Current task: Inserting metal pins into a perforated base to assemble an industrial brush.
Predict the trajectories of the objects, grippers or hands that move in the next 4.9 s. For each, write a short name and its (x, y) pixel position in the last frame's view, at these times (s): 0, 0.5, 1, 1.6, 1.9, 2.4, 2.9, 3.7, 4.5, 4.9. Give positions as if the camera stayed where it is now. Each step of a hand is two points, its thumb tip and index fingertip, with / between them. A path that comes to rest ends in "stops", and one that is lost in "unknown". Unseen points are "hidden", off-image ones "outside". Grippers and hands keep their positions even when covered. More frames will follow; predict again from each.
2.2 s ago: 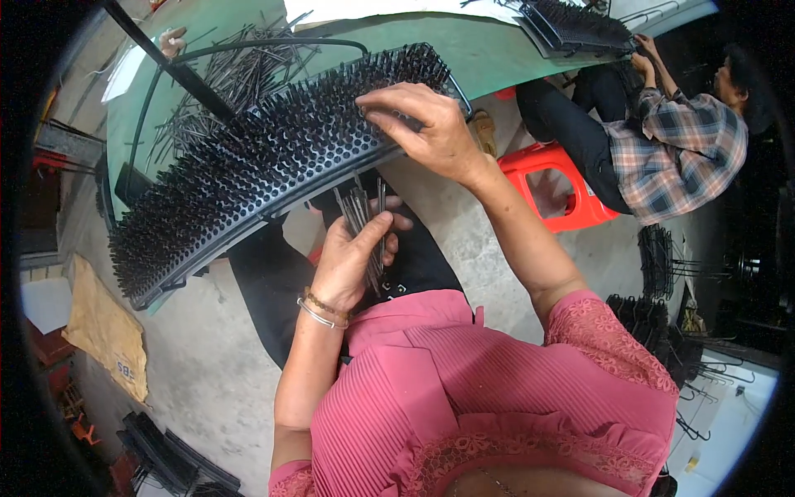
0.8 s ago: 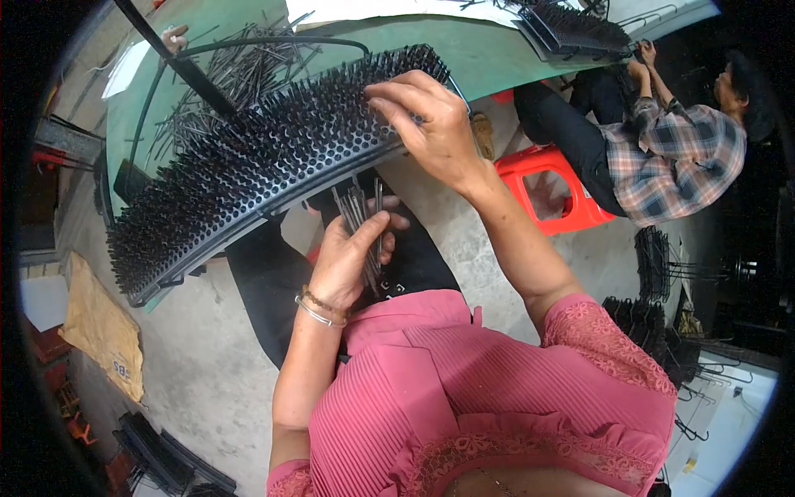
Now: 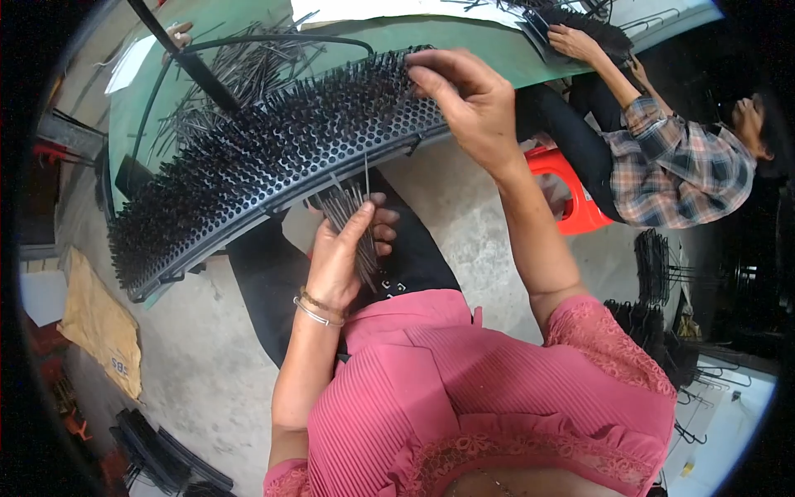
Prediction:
bundle of thin dark metal pins: (354, 226) (358, 225) (352, 234) (353, 238) (354, 229) (395, 200) (403, 196) (395, 197) (401, 203) (392, 195)
left hand: (368, 204)/(380, 199) (373, 210)/(381, 197) (368, 213)/(380, 201) (366, 225)/(382, 212) (375, 218)/(391, 203) (421, 191)/(432, 188) (423, 194)/(435, 190) (416, 194)/(430, 193) (422, 198)/(436, 195) (413, 187)/(428, 180)
right hand: (414, 77)/(407, 64) (379, 112)/(371, 98) (395, 114)/(392, 83) (371, 122)/(367, 103) (380, 173)/(376, 156) (462, 107)/(457, 100) (427, 96)/(423, 82) (423, 111)/(419, 86) (418, 107)/(407, 89) (419, 134)/(415, 115)

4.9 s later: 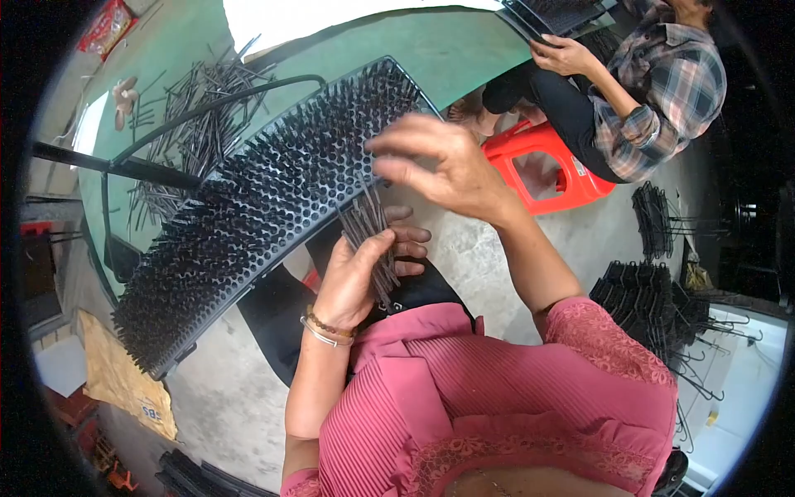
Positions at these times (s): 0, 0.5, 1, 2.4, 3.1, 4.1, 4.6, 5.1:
bundle of thin dark metal pins: (371, 240) (377, 238) (382, 234) (378, 238) (380, 233) (397, 222) (399, 231) (400, 237)
left hand: (390, 230)/(406, 213) (402, 220)/(412, 208) (399, 214)/(408, 204) (396, 224)/(408, 213) (398, 215)/(409, 201) (416, 201)/(428, 192) (418, 224)/(427, 212) (417, 228)/(427, 216)
right hand: (385, 174)/(376, 153) (403, 172)/(397, 175) (416, 100)/(412, 85) (403, 114)/(397, 99) (400, 114)/(386, 92) (460, 76)/(452, 70) (432, 90)/(430, 80) (426, 102)/(426, 87)

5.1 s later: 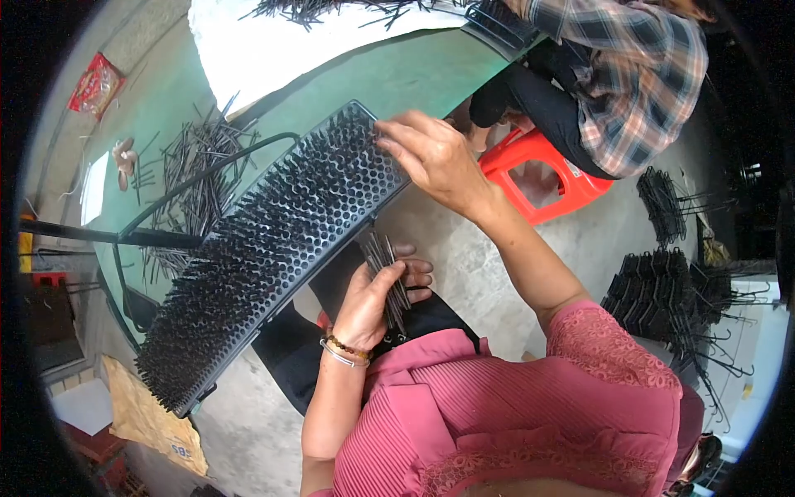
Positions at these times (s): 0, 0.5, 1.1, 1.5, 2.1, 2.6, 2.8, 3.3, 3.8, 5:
bundle of thin dark metal pins: (386, 273) (389, 273) (385, 275) (384, 287) (379, 310) (361, 288) (360, 288) (376, 289) stops
left hand: (400, 264)/(410, 250) (402, 261)/(414, 247) (399, 255)/(413, 249) (400, 276)/(411, 264) (392, 312)/(403, 311) (373, 274)/(392, 263) (371, 275)/(386, 264) (393, 283)/(405, 272) (395, 284)/(407, 273) (395, 267)/(410, 259)
right hand: (388, 144)/(385, 129) (387, 148)/(381, 128) (400, 189)/(392, 185) (402, 123)/(403, 106) (385, 167)/(384, 154) (381, 240)/(377, 238) (383, 179)/(374, 165) (373, 152)/(363, 139) (364, 180)/(351, 163) (391, 137)/(383, 124)

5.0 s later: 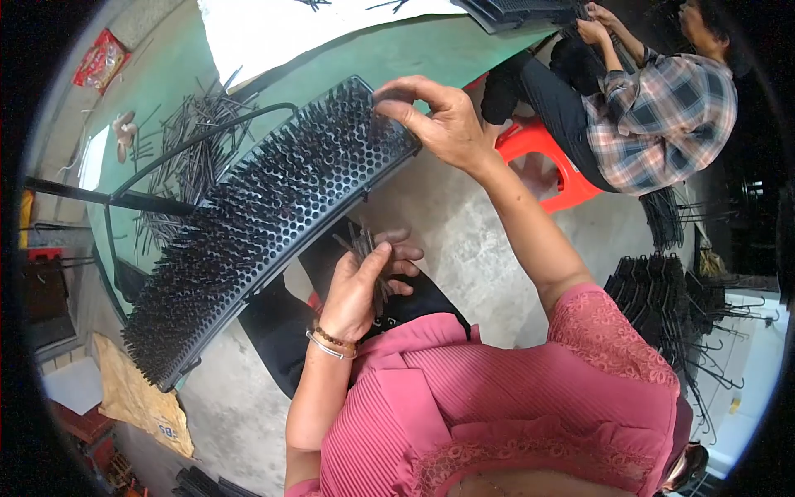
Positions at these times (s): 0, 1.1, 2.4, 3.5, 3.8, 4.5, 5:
bundle of thin dark metal pins: (370, 262) (369, 261) (373, 259) (395, 297) (394, 297) (387, 292) (370, 275)
left hand: (386, 242)/(403, 236) (384, 245)/(401, 235) (390, 240)/(408, 231) (411, 292)/(419, 282) (403, 290)/(414, 280) (397, 284)/(409, 274) (373, 258)/(389, 248)
right hand: (390, 109)/(383, 95) (391, 108)/(383, 99) (393, 127)/(385, 115) (415, 81)/(411, 72) (406, 95)/(408, 87) (393, 113)/(392, 98) (395, 133)/(393, 117)

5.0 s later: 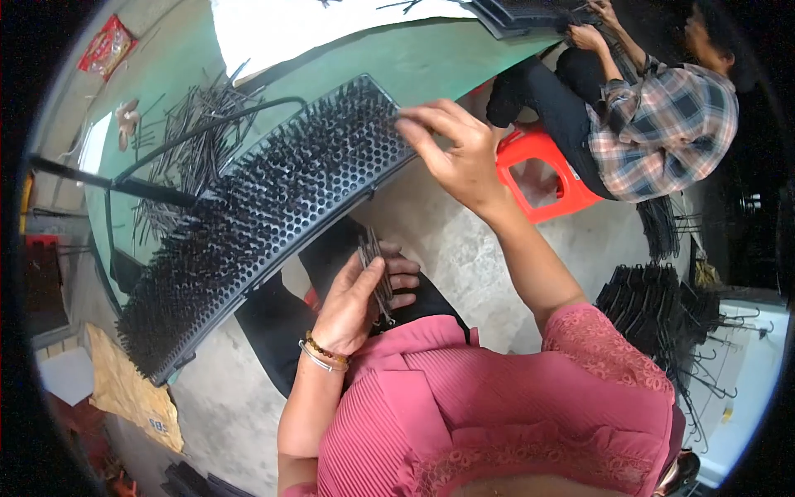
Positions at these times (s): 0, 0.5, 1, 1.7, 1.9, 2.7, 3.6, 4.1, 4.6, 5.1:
bundle of thin dark metal pins: (376, 273) (361, 278) (372, 283) (373, 285) (375, 283) (373, 283) (346, 271) (319, 290) (323, 293) (327, 294)
left hand: (381, 257)/(397, 247) (366, 253)/(387, 240) (378, 257)/(397, 253) (382, 265)/(399, 253) (384, 264)/(400, 254) (385, 265)/(400, 254) (354, 269)/(375, 256) (323, 282)/(342, 266) (328, 287)/(347, 272) (332, 288)/(351, 271)
right hand: (409, 132)/(408, 116) (373, 195)/(367, 188) (358, 133)/(350, 122) (361, 137)/(352, 124) (362, 134)/(353, 117) (350, 177)/(339, 156) (342, 230)/(338, 230) (276, 198)/(269, 185) (273, 203)/(267, 190) (279, 197)/(283, 179)

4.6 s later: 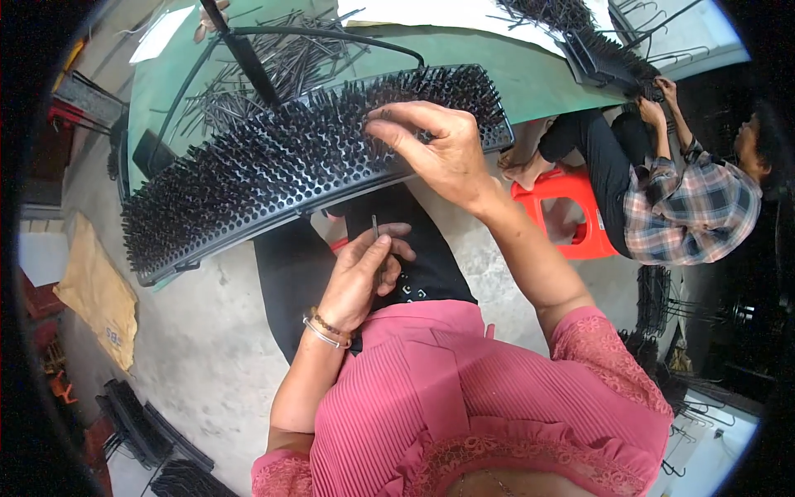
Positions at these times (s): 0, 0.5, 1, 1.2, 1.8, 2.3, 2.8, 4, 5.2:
bundle of thin dark metal pins: (376, 241) (380, 243) (384, 245) (387, 245) (387, 243) (393, 237) (386, 225) hidden hidden
left hand: (388, 236)/(405, 229) (391, 237)/(409, 230) (395, 239)/(413, 234) (397, 241)/(415, 235) (401, 239)/(417, 234) (402, 222)/(424, 220) (402, 224)/(422, 218) (108, 122)/(117, 114) (264, 67)/(253, 59)
right hand: (382, 131)/(379, 118) (386, 129)/(393, 116) (364, 159)/(365, 136) (365, 163)/(358, 139) (362, 169)/(356, 152) (378, 146)/(374, 127) (389, 154)/(382, 130) (406, 154)/(405, 134) (491, 156)/(491, 144)

